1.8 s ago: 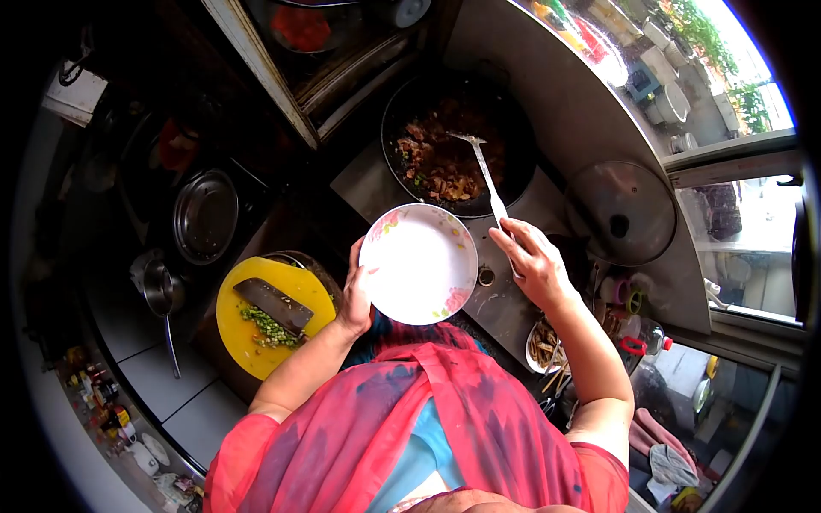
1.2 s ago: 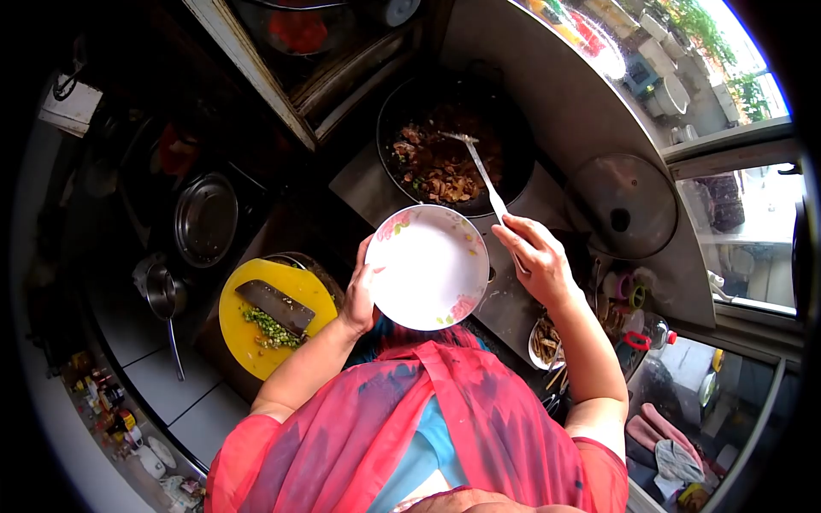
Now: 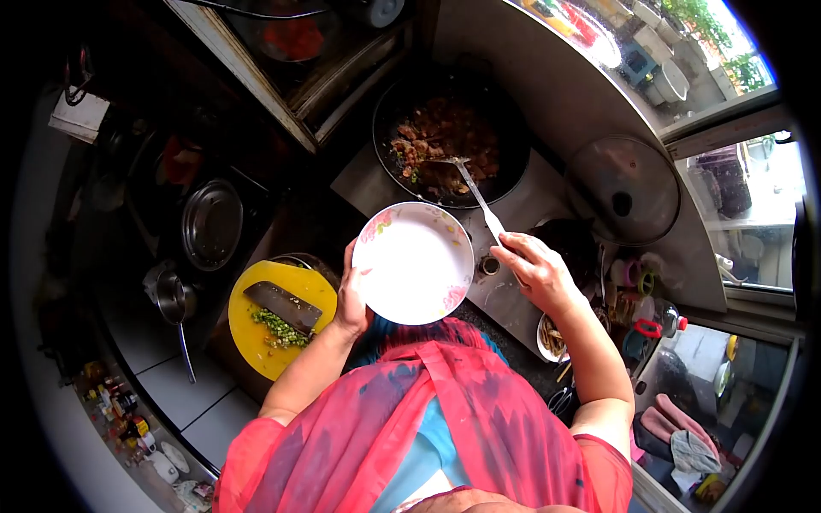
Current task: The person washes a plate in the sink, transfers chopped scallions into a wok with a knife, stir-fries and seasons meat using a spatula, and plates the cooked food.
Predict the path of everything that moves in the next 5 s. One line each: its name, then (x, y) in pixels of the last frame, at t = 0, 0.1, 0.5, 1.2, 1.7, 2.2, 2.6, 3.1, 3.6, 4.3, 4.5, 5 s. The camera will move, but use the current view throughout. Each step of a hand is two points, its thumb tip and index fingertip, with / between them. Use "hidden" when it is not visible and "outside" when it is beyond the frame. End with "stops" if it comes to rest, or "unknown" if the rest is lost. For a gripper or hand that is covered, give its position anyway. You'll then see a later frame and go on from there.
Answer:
white floral plate: (413, 263) (413, 263) (407, 260) (399, 258) (387, 262) (367, 254) (369, 260) (376, 261) (388, 267) (386, 266) (387, 267) (395, 258)
long metal spatula: (476, 192) (479, 186) (493, 169) (473, 178) (473, 178) (473, 178) (473, 178) (473, 178) (490, 159) (491, 201) (502, 183) (513, 181)
left hand: (367, 266)/(373, 235) (366, 266)/(371, 236) (359, 267)/(365, 237) (350, 268)/(355, 238) (338, 272)/(345, 247) (317, 272)/(331, 250) (319, 276)/(333, 254) (324, 277)/(340, 256) (340, 281)/(345, 253) (341, 279)/(346, 252) (342, 279)/(347, 251) (349, 269)/(353, 241)
right hand: (516, 268)/(498, 248) (519, 263)/(501, 241) (524, 248)/(506, 221) (462, 252)/(479, 232) (461, 250)/(466, 232) (469, 250)/(465, 231) (468, 249)/(463, 232) (467, 246)/(477, 226) (509, 223)/(499, 205) (531, 246)/(524, 233) (553, 253)/(546, 237) (558, 254)/(552, 234)

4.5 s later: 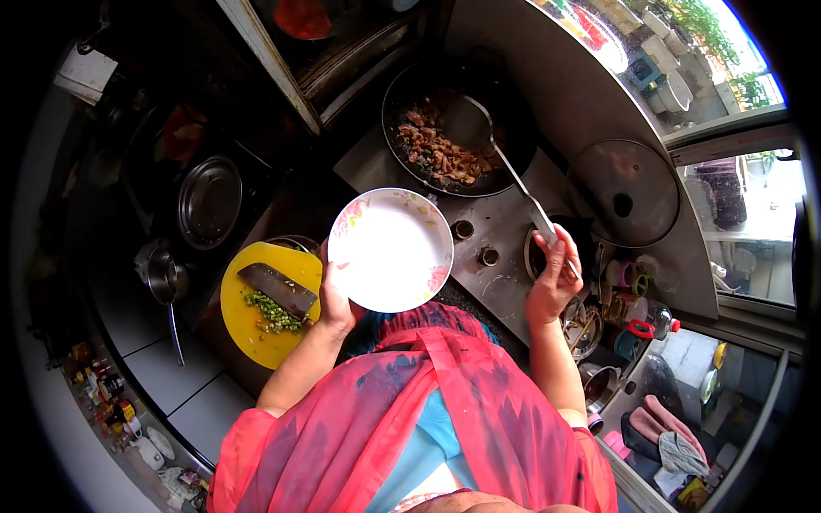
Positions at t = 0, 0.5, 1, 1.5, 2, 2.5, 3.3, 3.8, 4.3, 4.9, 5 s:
long metal spatula: (512, 173) (523, 172) (512, 176) (518, 175) (541, 172) (536, 171) (490, 159) (486, 152) (482, 160) (539, 168) (553, 181)
right hand: (560, 244)/(553, 228) (564, 245)/(559, 226) (539, 256)/(535, 240) (576, 245)/(570, 232) (590, 255)/(584, 239) (568, 241)/(563, 226) (518, 209)/(511, 199) (514, 201)/(508, 189) (524, 200)/(517, 187) (672, 227)/(644, 213) (702, 227)/(678, 216)

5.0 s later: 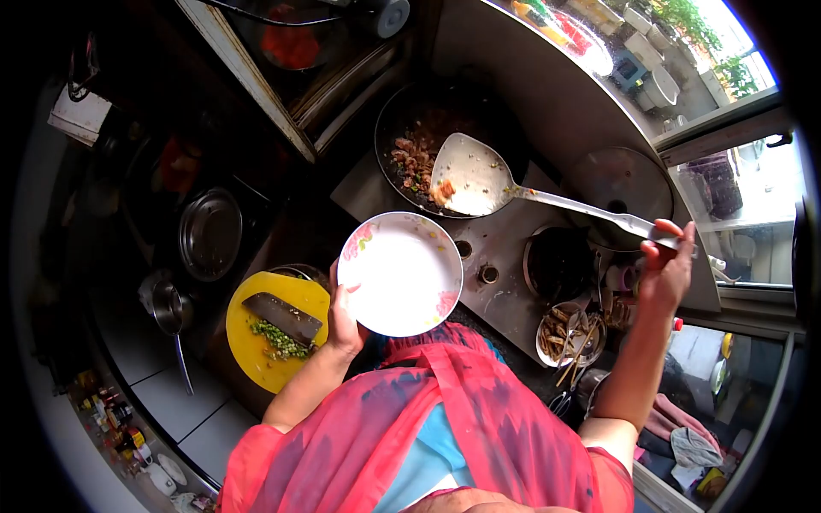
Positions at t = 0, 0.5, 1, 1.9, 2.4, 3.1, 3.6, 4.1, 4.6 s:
white floral plate: (400, 273) (388, 293) (419, 298) (413, 283) stops
long metal spatula: (545, 198) (564, 287) (558, 397) (524, 172) (486, 227) stops
left hand: (354, 285)/(356, 255) (362, 302)/(366, 269) (366, 298)/(369, 264) (366, 291)/(369, 258) (372, 285)/(380, 256) (372, 289)/(380, 259) unknown
right hand: (695, 229)/(670, 221) (760, 270)/(767, 237) (780, 319)/(783, 256) (621, 229)/(603, 220) (535, 312)/(523, 298) (524, 309)/(512, 286) (523, 311)/(510, 289) (530, 315)/(510, 289) (532, 313)/(513, 289)

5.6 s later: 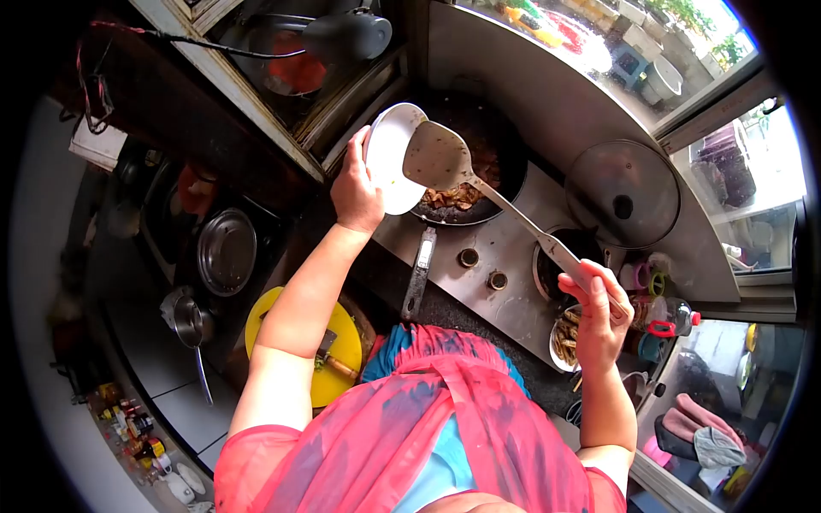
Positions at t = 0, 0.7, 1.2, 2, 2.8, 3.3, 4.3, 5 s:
white floral plate: (391, 158) (421, 137) (379, 175) (425, 279) stops
long metal spatula: (498, 199) (521, 184) (506, 207) (473, 209) (456, 143) (424, 141) (453, 171) (446, 148)
left hand: (368, 163)/(365, 127) (391, 146)/(391, 106) (331, 180)/(334, 161) (383, 287)/(393, 265) (381, 290)/(383, 261) stops
right hand: (597, 280)/(581, 264) (568, 267)/(565, 251) (550, 283)/(541, 266) (522, 278)/(501, 260) (494, 163)/(483, 159) (455, 164)/(441, 161) (490, 213)/(475, 203) (488, 179)/(474, 170)

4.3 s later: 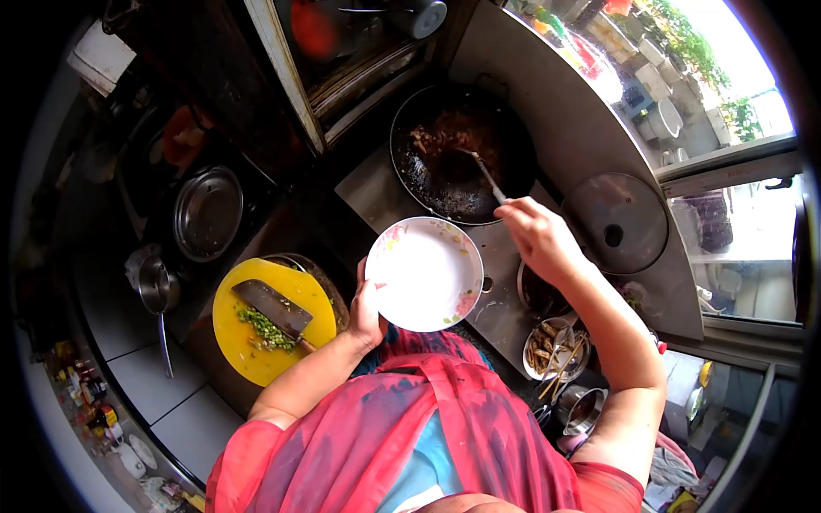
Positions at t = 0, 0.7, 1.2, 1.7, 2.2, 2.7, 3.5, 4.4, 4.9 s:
long metal spatula: (486, 174) (489, 151) (456, 165) (476, 186) (479, 163) (520, 167) (485, 167) (514, 184) (535, 189)
right hand: (514, 224)/(502, 211) (523, 192)/(513, 180) (497, 221)/(475, 211) (503, 244)/(490, 227) (501, 195)/(493, 184) (556, 200)/(548, 187) (526, 203)/(519, 194) (540, 258)/(529, 236) (553, 256)/(548, 240)

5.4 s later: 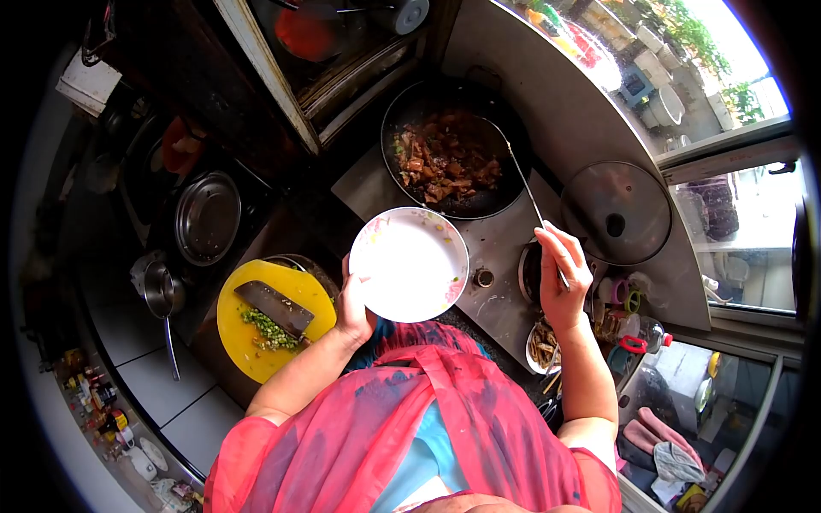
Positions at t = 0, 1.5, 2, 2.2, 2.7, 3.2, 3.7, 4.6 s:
white floral plate: (409, 264) (408, 265) (408, 266) (408, 266) (408, 267) (407, 266) (405, 261) (369, 227)
long metal spatula: (523, 181) (525, 174) (530, 165) (543, 164) (547, 165) (508, 152) (538, 137) (495, 179)
right hand: (547, 247)/(541, 230) (565, 222)/(565, 207) (605, 197)/(592, 185) (599, 172)/(584, 165) (589, 159)/(578, 156) (553, 152)/(540, 146) (579, 137)/(570, 130) (551, 196)/(542, 188)

